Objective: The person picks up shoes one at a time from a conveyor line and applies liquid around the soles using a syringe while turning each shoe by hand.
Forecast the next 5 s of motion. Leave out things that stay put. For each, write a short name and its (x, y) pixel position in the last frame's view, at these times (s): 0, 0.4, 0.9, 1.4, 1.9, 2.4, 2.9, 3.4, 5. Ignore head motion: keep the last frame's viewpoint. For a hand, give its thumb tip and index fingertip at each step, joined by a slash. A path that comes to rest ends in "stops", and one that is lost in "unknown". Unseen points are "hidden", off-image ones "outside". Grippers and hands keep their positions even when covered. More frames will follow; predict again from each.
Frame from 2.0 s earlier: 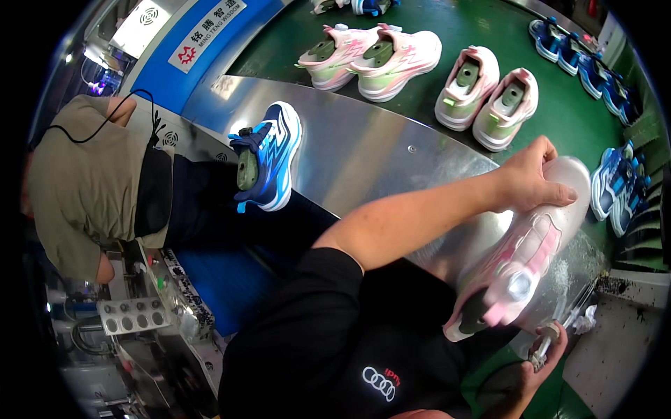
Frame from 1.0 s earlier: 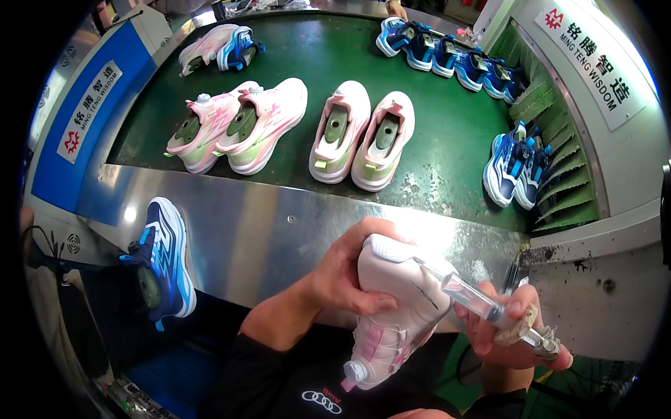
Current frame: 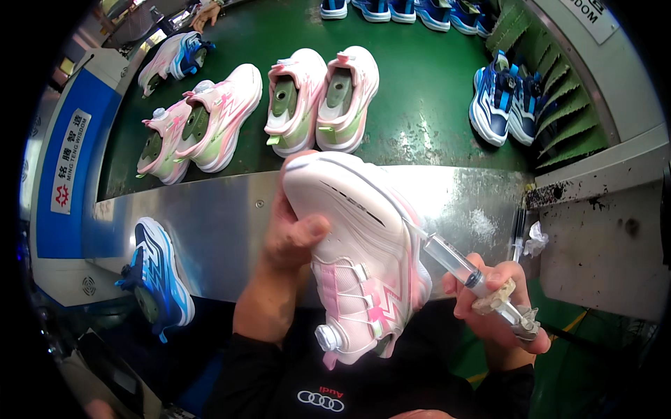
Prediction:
pink and white sneaker: (356, 257) (354, 244) (352, 244) (350, 246) (336, 253) (304, 269) (343, 279) (390, 286) (423, 260)
clear syringe with padded plunger: (472, 279) (453, 298) (447, 331) (445, 335) (438, 328) (414, 320) (410, 330) (465, 375) (453, 359)
left hand: (322, 225)/(318, 153) (299, 192)/(314, 152) (277, 161)/(319, 152) (284, 159)/(324, 146) (267, 179)/(303, 180) (229, 284)/(228, 260) (296, 358)/(306, 312) (383, 349)/(408, 319) (440, 296)/(458, 280)
right hand: (550, 352)/(488, 280) (512, 364)/(463, 298) (500, 393)/(455, 336) (492, 394)/(454, 341) (474, 385)/(444, 330) (427, 385)/(417, 323) (425, 405)/(414, 336) outside/(464, 387) (420, 391)/(437, 372)

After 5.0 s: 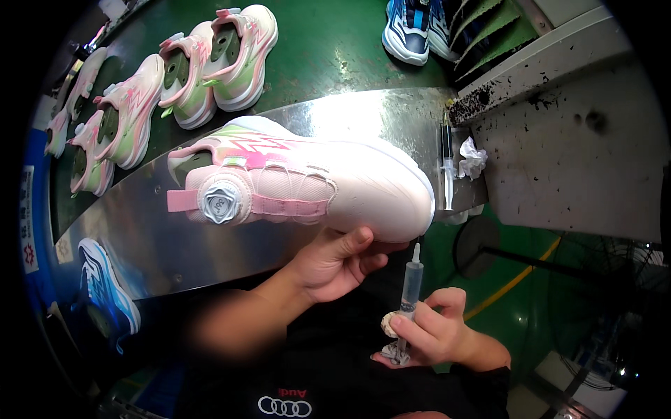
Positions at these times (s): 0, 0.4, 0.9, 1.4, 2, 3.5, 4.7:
pink and white sneaker: (304, 180) (278, 217) (335, 19) stops
clear syringe with padded plunger: (408, 304) (442, 262) (397, 197) (407, 198) (391, 206) (409, 215) (274, 258)
blue and white sneaker: (107, 291) (107, 291) (107, 291) (107, 291) (135, 267) (246, 196) (216, 244)
left hand: (361, 229)/(384, 209) (314, 293)/(336, 256) (317, 112)/(329, 108) (166, 342)/(146, 335) (148, 315)/(108, 285) (179, 155)/(188, 123) (198, 249)/(181, 164)
right hand: (384, 348)/(391, 322) (395, 320)/(431, 281) (366, 238)/(390, 191) (379, 233)/(410, 181) (364, 249)/(389, 195) (456, 318)/(411, 200) outside/(266, 252)

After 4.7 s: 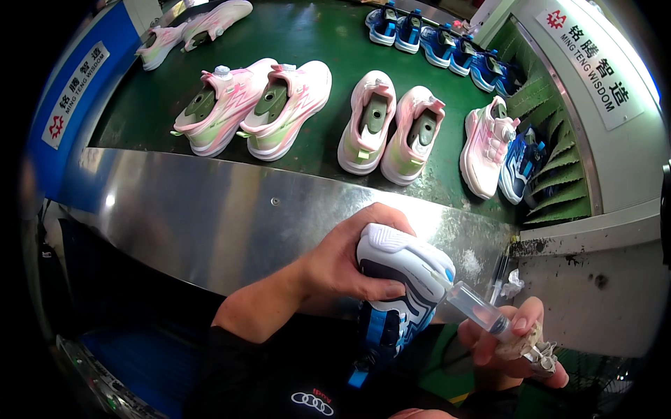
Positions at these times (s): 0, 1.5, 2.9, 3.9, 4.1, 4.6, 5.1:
clear syringe with padded plunger: (497, 323) (458, 310) (437, 349) (413, 336) (414, 342) (427, 380) (463, 403)
blue and white sneaker: (398, 295) (384, 266) (339, 263) (298, 289) (324, 296) (356, 300) (391, 301)
left hand: (397, 297)/(408, 231) (368, 228)/(370, 183) (324, 168)/(342, 167) (242, 324)/(249, 294) (274, 354)/(284, 318) (330, 374)/(355, 341) (392, 357)/(411, 342)
right hand: (559, 380)/(522, 321) (508, 374)/(470, 313) (471, 399)/(444, 353) (415, 396)/(417, 340) (413, 403)/(416, 344) outside/(428, 381) outside/(468, 411)

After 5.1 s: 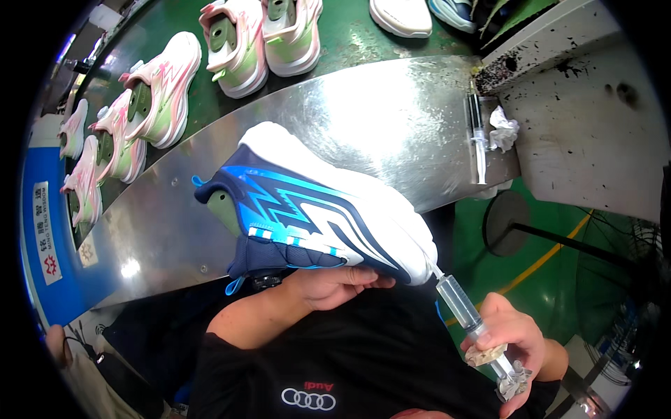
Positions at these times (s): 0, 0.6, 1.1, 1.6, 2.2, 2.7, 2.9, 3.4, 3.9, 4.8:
clear syringe with padded plunger: (474, 325) (462, 313) (442, 299) (437, 293) (483, 310) (440, 164) (439, 159) (438, 160) (425, 164) (425, 164)
blue and white sneaker: (315, 209) (335, 197) (333, 187) (333, 180) (323, 185) (330, 145) outside stops
pink and white sneaker: (291, 34) (291, 34) (291, 34) (291, 34) (291, 34) (291, 34) (291, 34) (291, 34) (297, 6) (293, 2)
left hand: (367, 275)/(387, 247) (390, 239)/(405, 214) (396, 228)/(416, 206) (398, 227)/(416, 207) (377, 250)/(397, 226) (324, 225)/(327, 175) (371, 84)/(373, 84) (311, 91)/(264, 43) (318, 30)/outside (312, 25)/outside
right hand: outside/(475, 343) (441, 397)/(452, 335) (415, 350)/(425, 319) (410, 336)/(420, 312) (425, 349)/(464, 322) (404, 216)/(437, 162) (403, 212)/(435, 160) (401, 212)/(433, 159) (403, 198)/(415, 126) (411, 120)/(416, 59)

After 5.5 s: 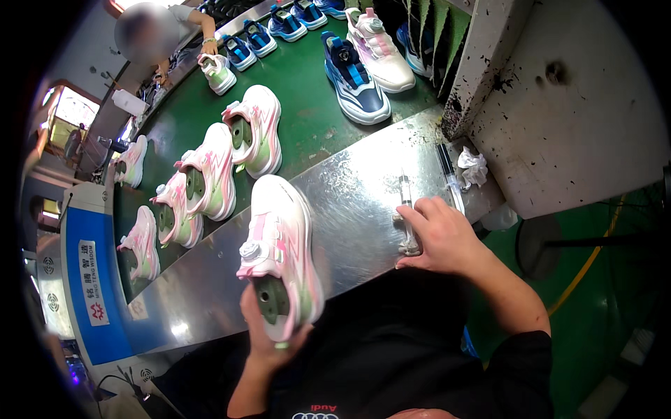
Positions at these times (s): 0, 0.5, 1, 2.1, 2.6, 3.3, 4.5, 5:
clear syringe with padded plunger: (407, 212) (410, 234) (386, 245) (253, 265) (271, 266) (325, 265) (380, 309) (375, 299)
pink and white sneaker: (282, 257) (307, 255) (274, 242) (256, 282) (256, 276) (257, 260) (278, 267) (270, 277)
left hand: (304, 327)/(253, 283) (265, 208)/(262, 207) (223, 220)/(221, 189) (251, 285)/(222, 232) (240, 273)/(221, 225) (210, 240)/(221, 204) (202, 221)/(216, 204) (205, 251)/(229, 240)
right hand: (404, 263)/(405, 210) (400, 280)/(409, 227) (415, 334)/(406, 230) (289, 340)/(236, 256) (332, 356)/(266, 268) (400, 338)/(329, 265) (441, 371)/(380, 311) (425, 354)/(376, 302)

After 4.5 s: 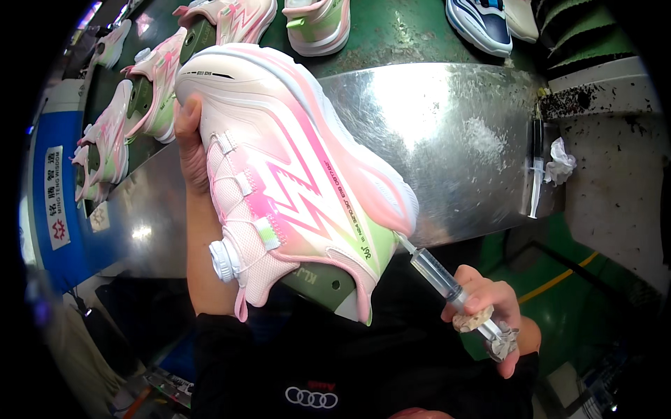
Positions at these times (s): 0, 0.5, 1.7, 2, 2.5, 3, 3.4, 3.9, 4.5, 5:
clear syringe with padded plunger: (457, 295) (447, 277) (404, 310) (450, 358) (502, 375) (485, 361) (469, 343) (456, 339) (453, 334) (473, 362)
pink and white sneaker: (296, 186) (283, 200) (301, 221) (321, 226) (362, 214) (380, 208) (380, 200) (374, 197) (373, 193) (356, 194)
left hand: (191, 102)/(219, 77) (187, 153)/(228, 136) (298, 329)/(318, 270) (344, 325)/(375, 283) (410, 293)/(434, 263) (433, 267)/(458, 245) (435, 266)/(464, 245) (431, 271)/(463, 244) (429, 263)/(461, 237) (412, 265)/(448, 240)
right hand: (506, 382)/(465, 303) (486, 356)/(451, 283) (416, 395)/(399, 315) outside/(443, 368) outside/(501, 394) outside/(467, 386) (426, 386)/(447, 367) (422, 364)/(434, 358) (424, 359)/(435, 350) (425, 386)/(455, 385)

